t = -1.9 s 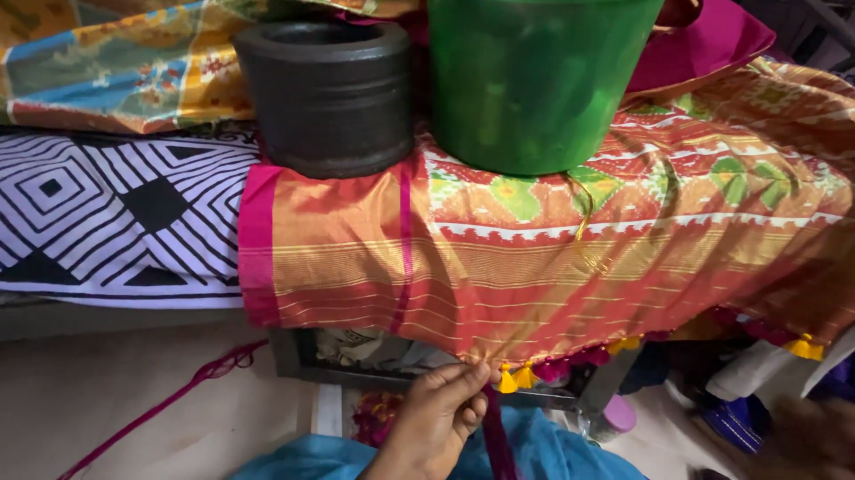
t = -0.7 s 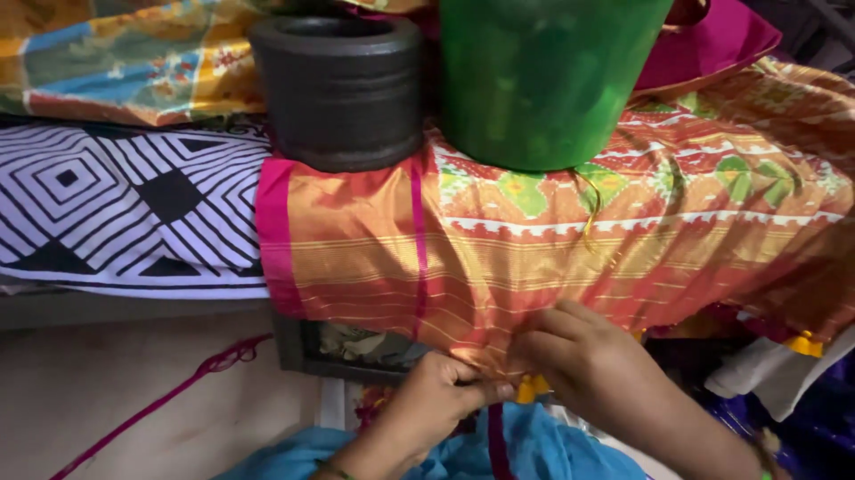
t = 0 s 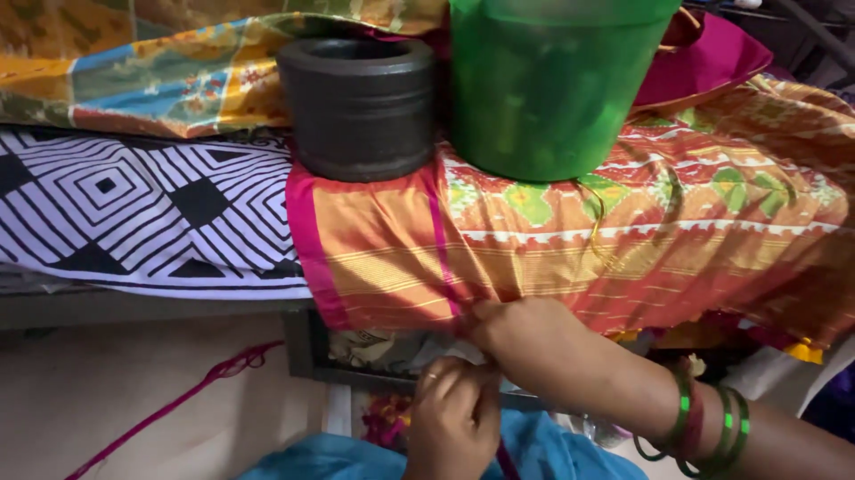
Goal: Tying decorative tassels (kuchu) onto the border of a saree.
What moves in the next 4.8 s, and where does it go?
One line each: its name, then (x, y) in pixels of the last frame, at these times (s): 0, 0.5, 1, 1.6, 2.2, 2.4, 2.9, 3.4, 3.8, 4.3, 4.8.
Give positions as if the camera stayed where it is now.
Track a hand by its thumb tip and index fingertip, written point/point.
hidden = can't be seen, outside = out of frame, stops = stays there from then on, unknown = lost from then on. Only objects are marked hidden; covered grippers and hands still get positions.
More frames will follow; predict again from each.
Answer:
magenta silk thread bundle: (508, 463) (501, 454) (503, 458) (493, 450) (492, 449) (505, 449) (517, 439) (514, 446) (515, 453) stops
left hand: (490, 373)/(491, 365) (491, 389)/(494, 383) (483, 384)/(489, 376) (495, 391)/(495, 384) (502, 384)/(500, 377) (502, 390)/(496, 382) (501, 383)/(489, 381) (504, 400)/(500, 399) (504, 399)/(506, 394) (490, 389)/(485, 386) (498, 412)/(505, 407)
right hand: (497, 358)/(481, 341) (539, 398)/(527, 384) (494, 377)/(481, 354) (546, 414)/(522, 396) (516, 374)/(516, 360) (519, 381)/(518, 383) (513, 380)/(512, 386) (512, 383)/(517, 384) (535, 400)/(518, 381) (518, 402)/(508, 370) (530, 368)/(530, 359)

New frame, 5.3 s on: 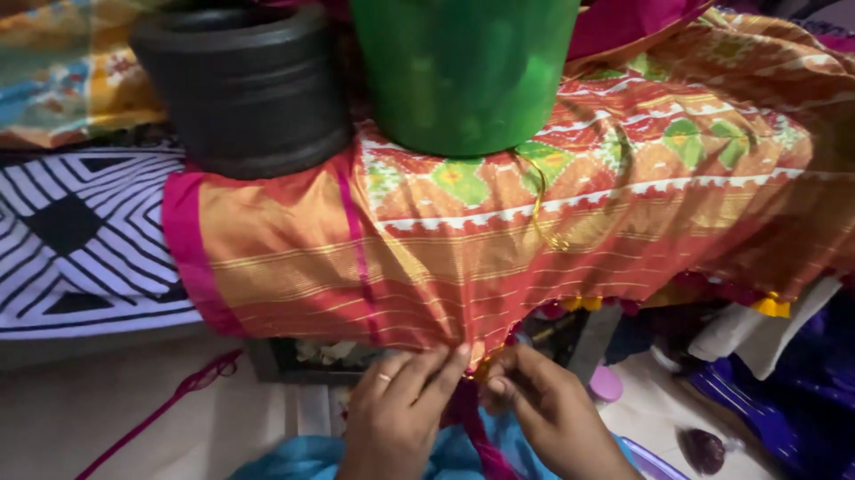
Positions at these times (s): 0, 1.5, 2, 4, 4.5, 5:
magenta silk thread bundle: (478, 437) (486, 447) (472, 450) outside (507, 473) (505, 465)
left hand: (435, 390)/(458, 357) (454, 389)/(454, 384) (460, 392)/(453, 388) (453, 381)/(446, 387) (446, 400)/(443, 400) (464, 368)/(470, 356)
right hand: (495, 390)/(492, 386) (475, 397)/(466, 360) (486, 404)/(480, 378) unknown

